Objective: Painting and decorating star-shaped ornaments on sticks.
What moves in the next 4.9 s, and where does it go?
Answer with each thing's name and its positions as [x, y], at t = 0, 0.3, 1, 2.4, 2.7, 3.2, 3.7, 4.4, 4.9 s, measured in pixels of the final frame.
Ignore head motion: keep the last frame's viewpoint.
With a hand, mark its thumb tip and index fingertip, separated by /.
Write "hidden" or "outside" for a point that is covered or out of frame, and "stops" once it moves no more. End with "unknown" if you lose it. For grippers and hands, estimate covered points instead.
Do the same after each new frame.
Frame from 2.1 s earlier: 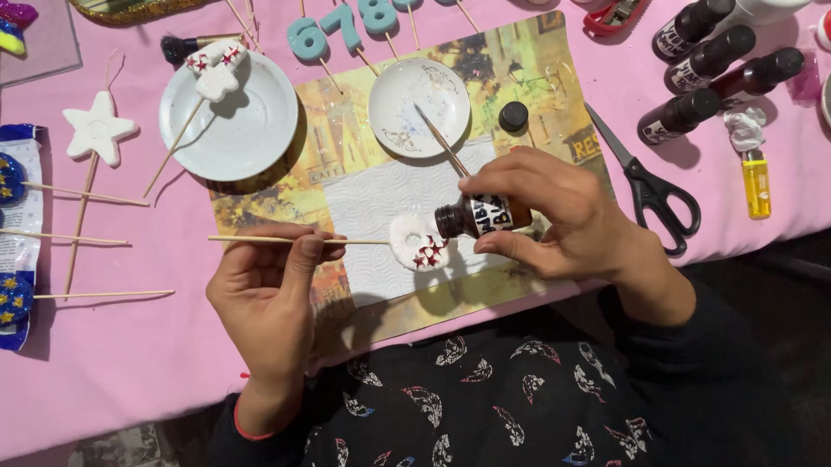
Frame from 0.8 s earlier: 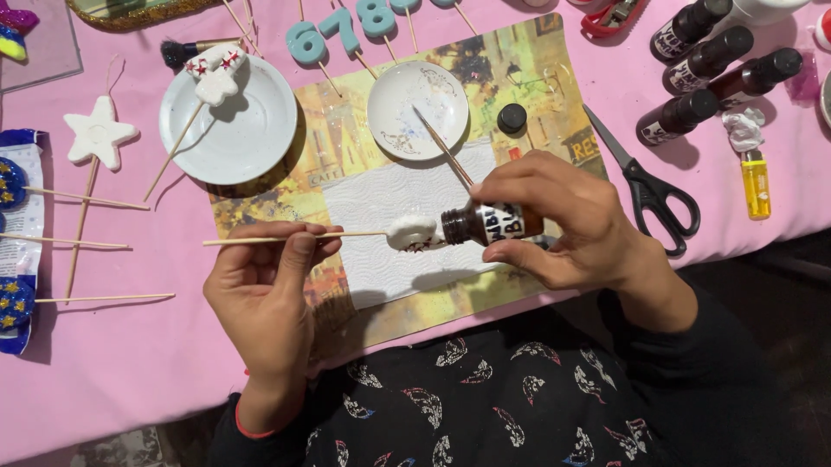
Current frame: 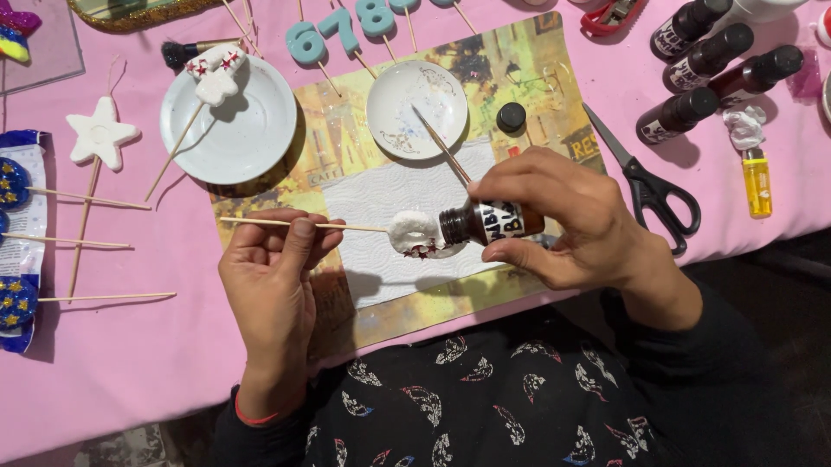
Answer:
white number 6 candle with red stars on a stick: [418, 235] [419, 240] [419, 235] [409, 215] [402, 214] [412, 222] [412, 226] [411, 217] [430, 228]
open brown glitter bottle with a label: [493, 221] [490, 221] [489, 232] [517, 192] [555, 178] [562, 170] [553, 178] stops
black-handled scissors: [643, 183] [643, 183] [643, 183] [643, 183] [643, 183] [643, 183] [643, 183] [643, 199] [479, 301]
left hand: [302, 222]/[297, 214] [302, 223]/[299, 217] [304, 224]/[300, 218] [306, 234]/[294, 228] [325, 261]/[318, 253] [302, 257]/[283, 251] [280, 245]/[275, 244] [300, 258]/[288, 255] [353, 298]/[339, 292]
right hand: [481, 251]/[476, 195] [477, 254]/[472, 198] [478, 263]/[467, 210] [519, 237]/[553, 163] [553, 213]/[564, 151] [538, 194]/[566, 141] [618, 188]/[634, 181] [659, 230]/[663, 184] [530, 334]/[525, 302]

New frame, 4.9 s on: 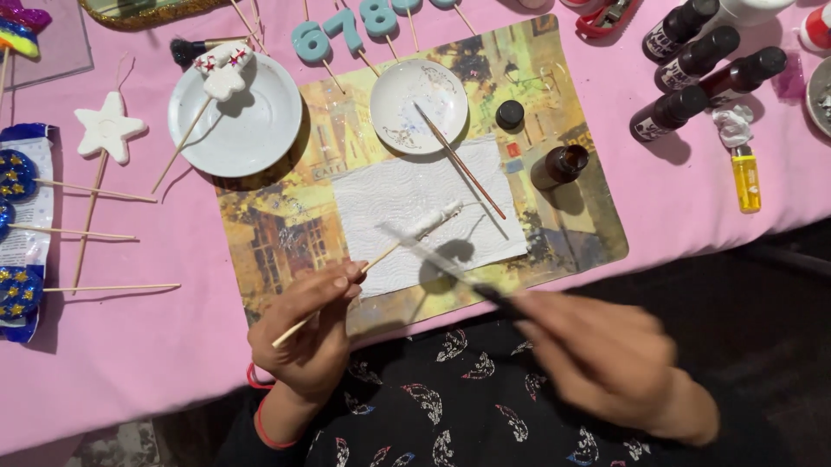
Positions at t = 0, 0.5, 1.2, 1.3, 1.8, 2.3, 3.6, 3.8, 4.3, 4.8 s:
white number 6 candle with red stars on a stick: [431, 223] [428, 225] [429, 228] [429, 226] [427, 234] [425, 242] [417, 236] [409, 239] [410, 249] [413, 257]
black-handled scissors: [483, 289] [450, 287] [445, 290] [445, 286] [526, 258] [617, 233] [626, 213] stops
left hand: [355, 293]/[341, 286] [361, 291]/[349, 287] [359, 291]/[345, 290] [358, 291]/[345, 290] [316, 276]/[299, 272] [295, 262]/[291, 257] [290, 263]/[282, 257] [280, 265]/[272, 259] [274, 263]/[275, 254] [280, 261]/[280, 252]
right hand: [530, 329]/[525, 296] [485, 320]/[475, 287] [481, 321]/[471, 286] [481, 317]/[472, 285] [562, 288]/[573, 254] [639, 274]/[654, 243] [527, 230]/[526, 212] [484, 216]/[499, 179] [496, 192]/[499, 175] [482, 166]/[482, 149]

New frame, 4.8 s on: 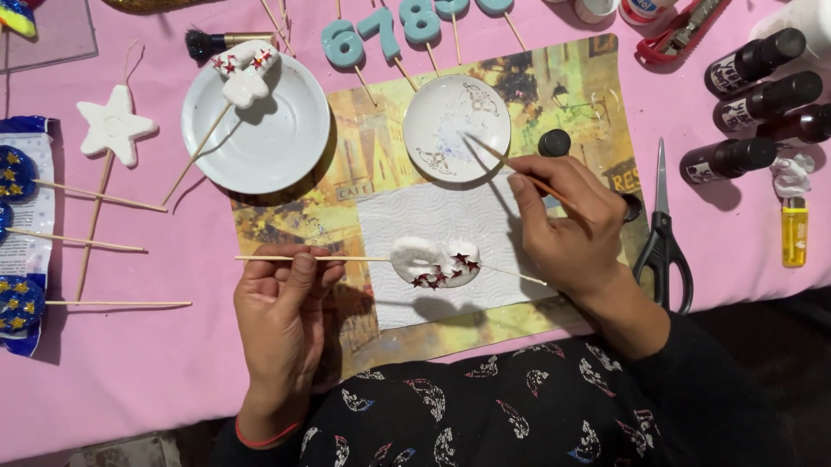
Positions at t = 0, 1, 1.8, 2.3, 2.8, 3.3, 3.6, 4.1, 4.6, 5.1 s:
white number 6 candle with red stars on a stick: [434, 262] [429, 251] [425, 240] [425, 237] [428, 246] [426, 251] [416, 261] [415, 270] [423, 252] [446, 252]
thin wooden paintbrush: [530, 178] [673, 221] [659, 268] [665, 257] [589, 207] [604, 218] [612, 222] [612, 219] [602, 218] [589, 207]
left hand: [302, 260]/[301, 250] [298, 256]/[297, 246] [302, 260]/[292, 256] [298, 259]/[287, 253] [290, 256]/[292, 250] [288, 255]/[291, 253] [291, 248]/[295, 244] [299, 247]/[301, 240] [287, 249]/[283, 245] [320, 273]/[307, 262]
right hand: [513, 177]/[515, 160] [700, 218]/[701, 204] [720, 268]/[718, 247] [702, 258]/[710, 238] [563, 197]/[582, 188] [572, 196]/[585, 194] [580, 198]/[589, 197] [579, 198]/[591, 196] [573, 197]/[585, 195] [565, 198]/[583, 189]

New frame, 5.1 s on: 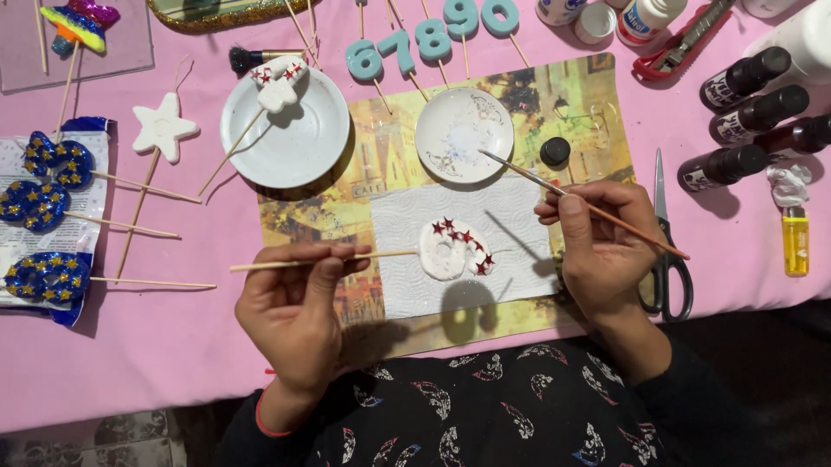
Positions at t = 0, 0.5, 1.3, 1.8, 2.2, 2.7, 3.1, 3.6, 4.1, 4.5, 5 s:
white number 6 candle with red stars on a stick: [453, 249] [481, 265] [445, 259] [330, 172] [301, 140] [304, 136] [312, 125] stops
thin wooden paintbrush: [584, 204] [574, 201] [540, 196] [514, 192] [500, 177] [503, 185] [512, 177] stops
white number 7 candle with red stars on a stick: hidden hidden hidden hidden outside outside outside outside outside outside [320, 26]
left hand: [335, 260]/[324, 249] [414, 406]/[429, 378] [320, 310]/[295, 308] [244, 214]/[234, 209] [226, 203]/[222, 202] [229, 192]/[226, 190] [228, 239]/[248, 236] [150, 158]/[126, 159] [246, 36]/[236, 35] [281, 11]/[254, 14] outside
right hand: [566, 200]/[583, 191] [553, 197]/[569, 188] [527, 199]/[528, 181] [531, 207]/[537, 189] [521, 199]/[515, 190] [523, 226]/[524, 206] [545, 247]/[547, 237] [578, 286]/[585, 272] [612, 284]/[623, 276] [641, 286]/[660, 276] [580, 261]/[578, 254]

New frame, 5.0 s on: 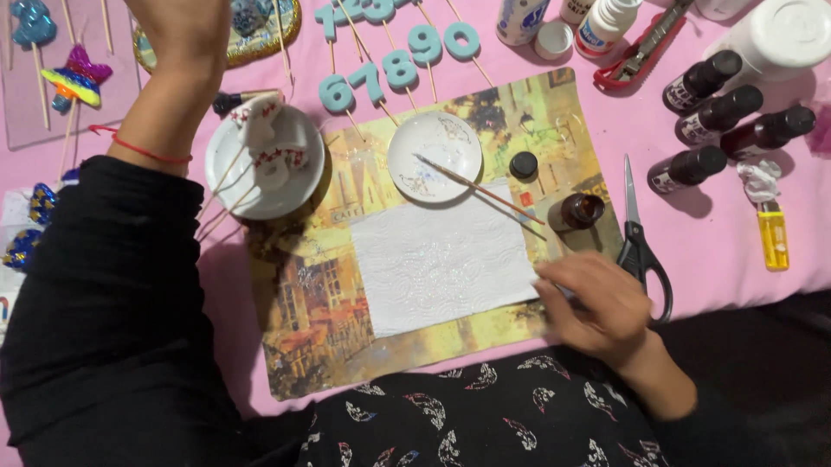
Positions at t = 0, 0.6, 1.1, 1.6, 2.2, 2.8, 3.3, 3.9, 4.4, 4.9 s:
thin wooden paintbrush: [479, 189] [489, 191] [491, 168] [499, 171] [597, 231] [546, 296] [522, 296] [509, 305] [510, 317] [503, 310]
white number 7 candle with red stars on a stick: [285, 68] [390, 183] [355, 162] [368, 169] [396, 192] [418, 217] stops
left hand: outside/[211, 17] [365, 249]/[372, 246] [345, 225]/[355, 223] [358, 229]/[367, 227] [379, 256]/[389, 253] [387, 280]/[404, 272] stops
right hand: [539, 274]/[536, 268] [487, 198]/[485, 184] [491, 166]/[490, 165] [516, 168]/[504, 167] [640, 238]/[609, 219] [520, 291]/[518, 284] [501, 299]/[499, 289] [489, 305]/[487, 292] [486, 314]/[484, 302] [484, 307]/[481, 297]

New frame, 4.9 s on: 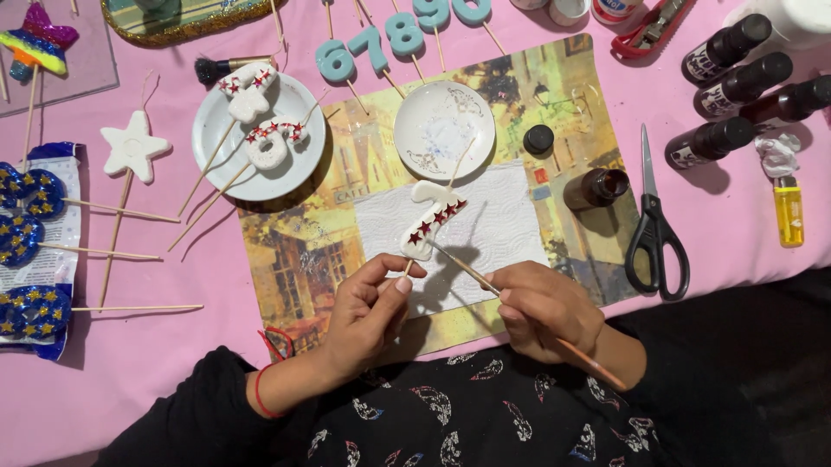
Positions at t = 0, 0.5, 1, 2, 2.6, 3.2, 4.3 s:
thin wooden paintbrush: [525, 313] [518, 319] [517, 329] [505, 333] [497, 324] [495, 326] [524, 315]
right hand: [504, 308]/[500, 297] [494, 315]/[495, 301] [489, 323]/[483, 309] [479, 325]/[473, 314] [473, 318]/[468, 307] [470, 316]/[466, 308] [497, 307]/[493, 300]

